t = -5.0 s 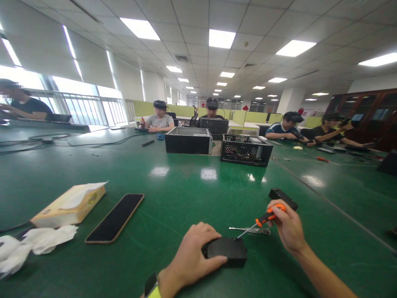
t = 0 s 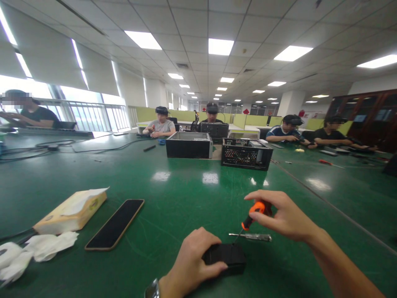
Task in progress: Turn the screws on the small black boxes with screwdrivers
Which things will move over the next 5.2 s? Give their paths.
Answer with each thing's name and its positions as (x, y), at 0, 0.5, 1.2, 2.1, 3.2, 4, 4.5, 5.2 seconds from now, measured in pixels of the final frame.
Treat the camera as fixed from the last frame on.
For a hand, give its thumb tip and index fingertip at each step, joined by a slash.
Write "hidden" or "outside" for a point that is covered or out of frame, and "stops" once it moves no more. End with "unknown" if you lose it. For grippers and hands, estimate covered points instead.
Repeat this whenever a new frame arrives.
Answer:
orange and black screwdriver: (247, 223) (245, 224) (238, 236) (243, 239) (246, 241) (250, 244) (246, 241) (248, 241)
left hand: (229, 267)/(222, 249) (234, 283)/(223, 247) (230, 276)/(225, 250) (230, 269)/(224, 249) stops
right hand: (252, 214)/(245, 203) (252, 217)/(244, 205) (245, 224)/(242, 216) (251, 232)/(248, 223) (256, 233)/(256, 225) (255, 231)/(270, 233) (256, 232)/(263, 229) (259, 233)/(262, 227)

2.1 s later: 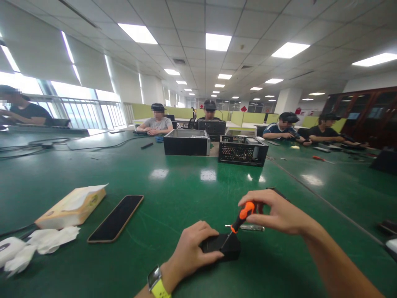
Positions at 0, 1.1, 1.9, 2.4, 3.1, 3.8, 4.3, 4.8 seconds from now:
orange and black screwdriver: (236, 226) (239, 228) (243, 230) (239, 228) (241, 227) (249, 214) (248, 217) (244, 214)
clear-handled tester screwdriver: (247, 228) (247, 228) (247, 228) (247, 228) (247, 228) (247, 228) (247, 228) (256, 232)
right hand: (245, 221)/(242, 213) (249, 222)/(249, 215) (248, 220)/(262, 222) (249, 221)/(256, 219) (251, 222)/(254, 217) (257, 206)/(259, 212) (255, 218)/(256, 217) (263, 233)/(262, 236)

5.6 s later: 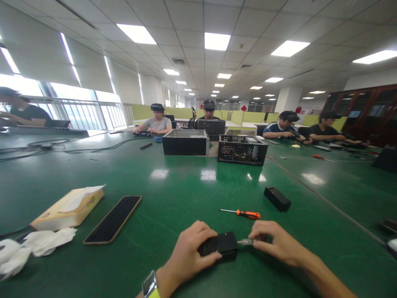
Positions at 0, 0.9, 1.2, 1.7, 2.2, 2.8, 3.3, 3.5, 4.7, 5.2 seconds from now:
orange and black screwdriver: (241, 213) (241, 213) (241, 213) (241, 213) (241, 213) (241, 213) (241, 213) (241, 213) (241, 213) (262, 226)
small black box: (218, 246) (220, 246) (226, 242) (305, 201) (302, 208) (298, 208) stops
small black box: (277, 199) (277, 199) (277, 199) (277, 199) (277, 199) (276, 198) (231, 231) (221, 246) stops
left hand: (218, 255)/(219, 240) (219, 257)/(218, 239) (218, 252)/(217, 227) (210, 236)/(212, 229) (210, 237)/(213, 230) (211, 239)/(214, 232) (216, 247)/(213, 218) (217, 257)/(217, 236) (217, 255)/(215, 239) (217, 253)/(215, 238)
right hand: (252, 246)/(251, 247) (226, 257)/(222, 229) (232, 252)/(227, 233) (307, 200)/(316, 203) (300, 205)/(308, 206) (277, 199)/(283, 196) (240, 236)/(235, 223) (232, 255)/(227, 233) (251, 217)/(250, 209) (275, 223)/(268, 218)

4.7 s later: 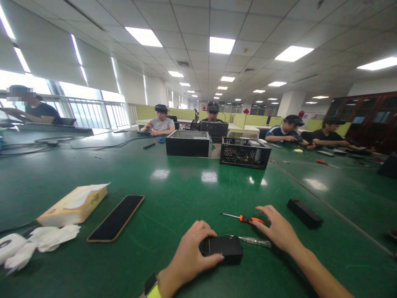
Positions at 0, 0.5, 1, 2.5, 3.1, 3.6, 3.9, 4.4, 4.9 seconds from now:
orange and black screwdriver: (244, 219) (268, 230) (251, 225) (260, 216) (259, 224) (259, 224) (259, 226) (248, 220) (234, 218)
right hand: (254, 221)/(253, 213) (279, 228)/(271, 223) (263, 229)/(259, 226) (270, 212)/(263, 213) (269, 217)/(265, 217) (269, 216)/(265, 217) (271, 218)/(267, 219) (260, 215)/(257, 214) (243, 209)/(240, 203)

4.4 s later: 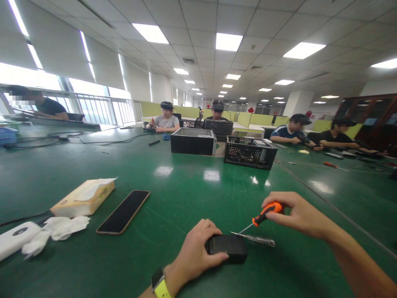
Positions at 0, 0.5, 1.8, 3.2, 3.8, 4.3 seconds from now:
orange and black screwdriver: (259, 219) (246, 217) (254, 220) stops
right hand: (268, 215)/(264, 214) (250, 208)/(247, 202) (258, 211)/(255, 205) (257, 213)/(253, 205) (258, 210)/(255, 204) (259, 211)/(258, 211)

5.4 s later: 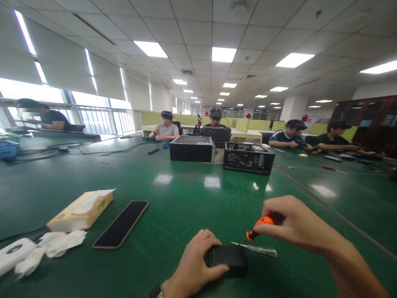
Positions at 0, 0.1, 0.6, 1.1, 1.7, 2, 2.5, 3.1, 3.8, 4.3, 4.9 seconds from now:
orange and black screwdriver: (252, 234) (251, 229) (251, 230) (251, 232) (259, 235) (253, 231) (246, 239) (245, 239) (240, 243) (243, 242) (240, 238)
right hand: (255, 226)/(268, 229) (258, 225)/(258, 225) (261, 224)/(257, 221) (261, 228)/(259, 226) (259, 222)/(266, 226) (248, 215)/(259, 221) (243, 217)/(256, 227) (242, 218)/(255, 228) (231, 234)/(235, 221) (238, 231)/(237, 217) (241, 228)/(237, 216)

